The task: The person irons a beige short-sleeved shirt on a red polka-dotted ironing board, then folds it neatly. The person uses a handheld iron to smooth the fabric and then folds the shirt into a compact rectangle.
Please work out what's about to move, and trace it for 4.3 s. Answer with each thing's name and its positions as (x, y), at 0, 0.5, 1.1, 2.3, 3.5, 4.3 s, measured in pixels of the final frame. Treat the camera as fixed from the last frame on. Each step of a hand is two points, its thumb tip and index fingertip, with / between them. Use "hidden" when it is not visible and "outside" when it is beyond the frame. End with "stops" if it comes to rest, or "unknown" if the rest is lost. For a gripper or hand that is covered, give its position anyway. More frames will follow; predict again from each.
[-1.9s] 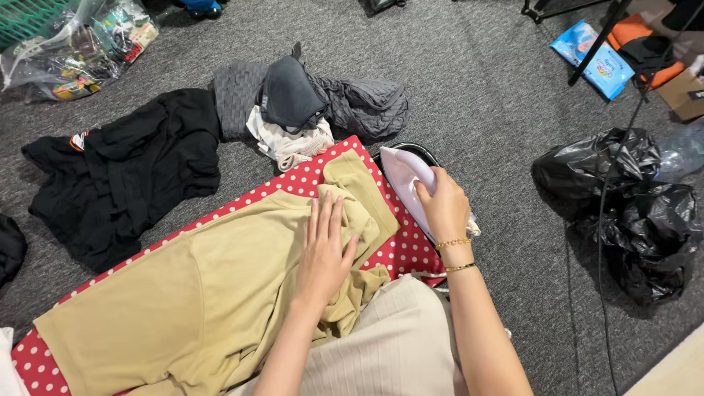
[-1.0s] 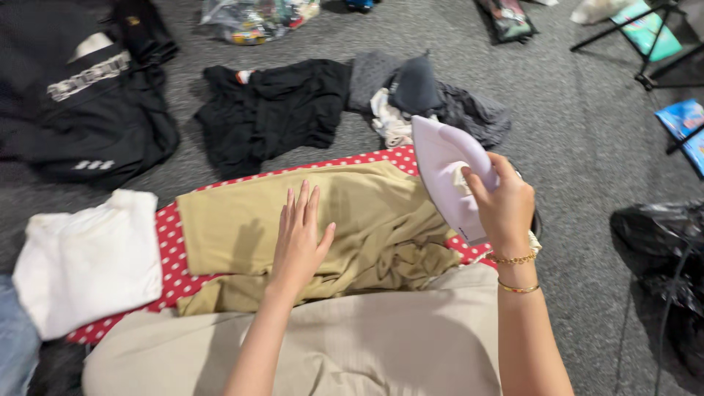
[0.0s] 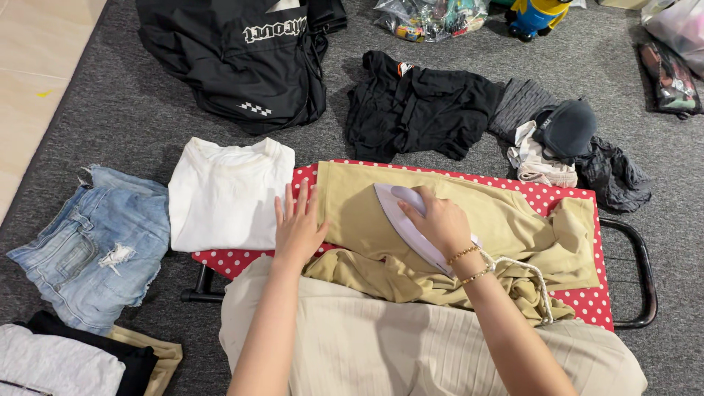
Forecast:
lavender clothes iron: (418, 224) (405, 209) (393, 207) (375, 198) (377, 227) (389, 219)
left hand: (327, 221)/(313, 186) (327, 229)/(317, 191) (325, 228)/(318, 193) (297, 197)/(270, 168) (299, 200)/(273, 171) (328, 225)/(321, 192)
right hand: (398, 206)/(411, 191) (387, 195)/(404, 177) (375, 194)/(388, 176) (355, 191)/(366, 171) (356, 234)/(360, 213) (369, 209)/(381, 188)

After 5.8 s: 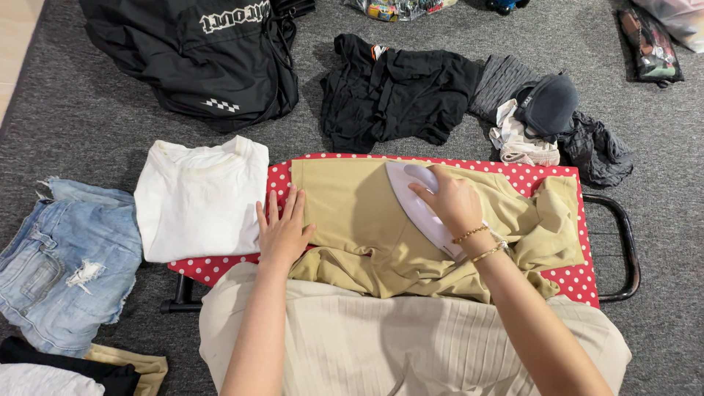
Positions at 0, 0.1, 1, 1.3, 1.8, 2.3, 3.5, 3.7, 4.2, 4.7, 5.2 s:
lavender clothes iron: (429, 205) (423, 215) (353, 230) (356, 228) (374, 207) (406, 221) (439, 224) (448, 214) (452, 220) (458, 203) (596, 212)
left hand: (313, 227)/(300, 190) (312, 226)/(299, 190) (280, 191)/(268, 171) (282, 192)/(270, 174) (307, 216)/(295, 182) (312, 231)/(302, 188) (349, 216)/(323, 184) (371, 224)/(350, 186) (365, 226)/(347, 188) (365, 228)/(348, 190) (396, 229)/(387, 194)
right hand: (409, 189)/(427, 175) (406, 206)/(415, 184) (325, 239)/(330, 216) (326, 231)/(335, 210) (353, 192)/(372, 176) (387, 217)/(396, 194) (422, 231)/(427, 206) (435, 209)/(449, 190) (437, 220)/(445, 198) (448, 187)/(465, 172) (611, 189)/(642, 173)

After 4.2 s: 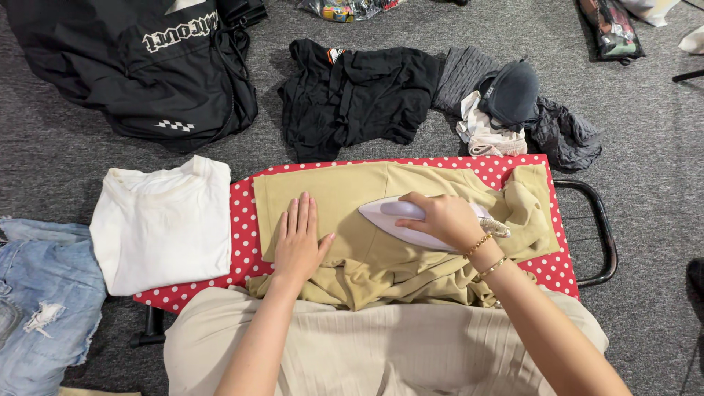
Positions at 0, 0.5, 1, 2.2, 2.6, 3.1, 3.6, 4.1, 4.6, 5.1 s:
lavender clothes iron: (418, 221) (420, 205) (546, 204) (590, 240) (611, 238) (591, 241) stops
beige short-sleeved shirt: (398, 233) (398, 233) (398, 233) (398, 233) (398, 233) (398, 233) (374, 234) (363, 233) (360, 223) (343, 212)
left hand: (332, 235)/(310, 199) (332, 237)/(311, 201) (362, 237)/(349, 202) (513, 253)/(498, 215) (493, 243)/(487, 215) (392, 226)/(390, 194) (294, 238)/(276, 209) (368, 233)/(373, 196) (323, 206)/(317, 187) (320, 229)/(296, 196)
right hand: (400, 225)/(407, 201) (407, 191)/(424, 174) (559, 183)/(588, 164) (601, 208)/(622, 208) (587, 220)/(610, 207) (466, 233)/(502, 205) (365, 220)/(380, 182) (442, 268)/(465, 245) (444, 193)/(456, 193) (401, 221)/(421, 198)

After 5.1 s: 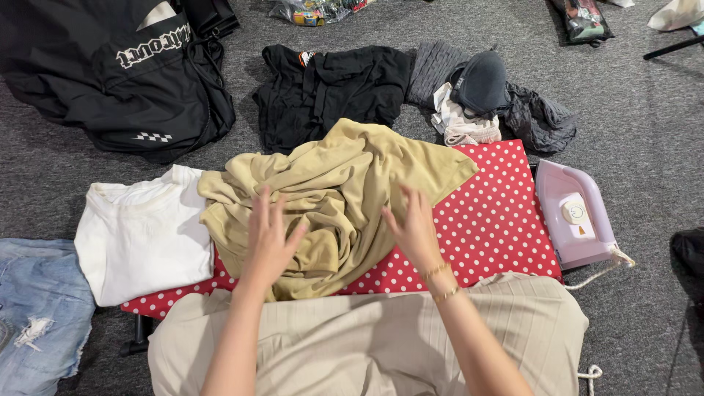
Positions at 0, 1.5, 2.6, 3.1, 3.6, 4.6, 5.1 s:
beige short-sleeved shirt: (328, 207) (355, 208) (344, 199) (361, 204) (362, 198) stops
left hand: (305, 225)/(280, 194) (319, 228)/(299, 193) (383, 254)/(369, 218) (380, 256)/(368, 221) (359, 249)/(350, 221) (245, 214)/(218, 202) (227, 220)/(206, 213)
right hand: (385, 211)/(402, 187) (408, 217)/(435, 190) (444, 215)/(463, 214) (472, 210)/(487, 198) (465, 208)/(478, 194) (285, 263)/(287, 239) (270, 189)/(275, 175)

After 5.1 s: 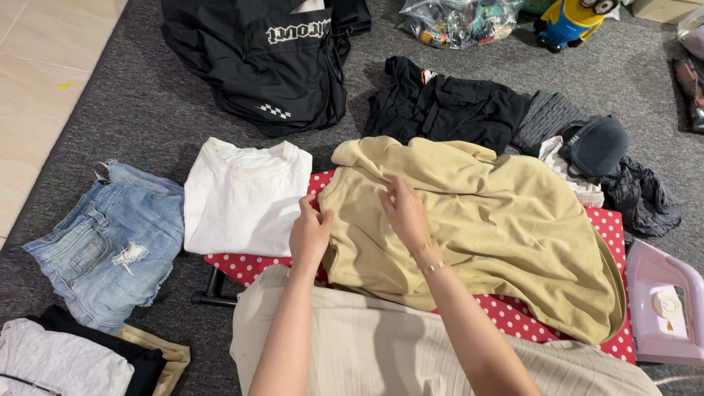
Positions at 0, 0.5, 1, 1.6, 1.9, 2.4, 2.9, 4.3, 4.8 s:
beige short-sleeved shirt: (468, 229) (462, 227) (454, 229) (466, 231) (465, 239) (469, 243) (464, 229) (463, 223) (443, 236)
left hand: (330, 212)/(312, 199) (315, 210)/(309, 202) (327, 251)/(309, 253) (358, 252)/(346, 233) (350, 248)/(339, 245) (365, 249)/(366, 237) (324, 245)/(326, 231) (307, 221)/(304, 209) (281, 251)/(274, 239)
right hand: (381, 195)/(387, 183) (383, 152)/(385, 137) (383, 250)/(381, 240) (384, 227)/(386, 225) (391, 236)/(397, 227) (391, 275)/(394, 265) (420, 240)/(420, 227) (375, 243)/(366, 232) (346, 281)/(341, 267)

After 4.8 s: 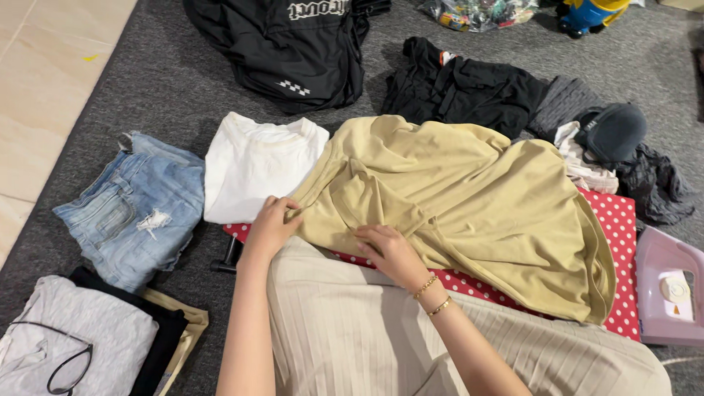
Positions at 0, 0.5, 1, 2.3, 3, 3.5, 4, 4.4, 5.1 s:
beige short-sleeved shirt: (456, 209) (459, 209) (443, 212) (464, 216) (480, 221) (485, 219) (486, 217) (478, 218) (454, 211)
left hand: (298, 217)/(293, 205) (425, 221)/(421, 206) (518, 244)/(521, 218) (580, 308)/(581, 296) (535, 311)/(547, 297) (568, 274)/(562, 265) (566, 272)/(554, 263) (562, 260)/(551, 251) (538, 233)/(536, 214)
right hand: (361, 246)/(356, 234) (492, 237)/(489, 232) (603, 239)/(617, 233) (590, 296)/(615, 309) (623, 276)/(622, 275) (609, 314)/(618, 296) (678, 313)/(678, 298) (662, 296)/(660, 292) (630, 271)/(634, 278)

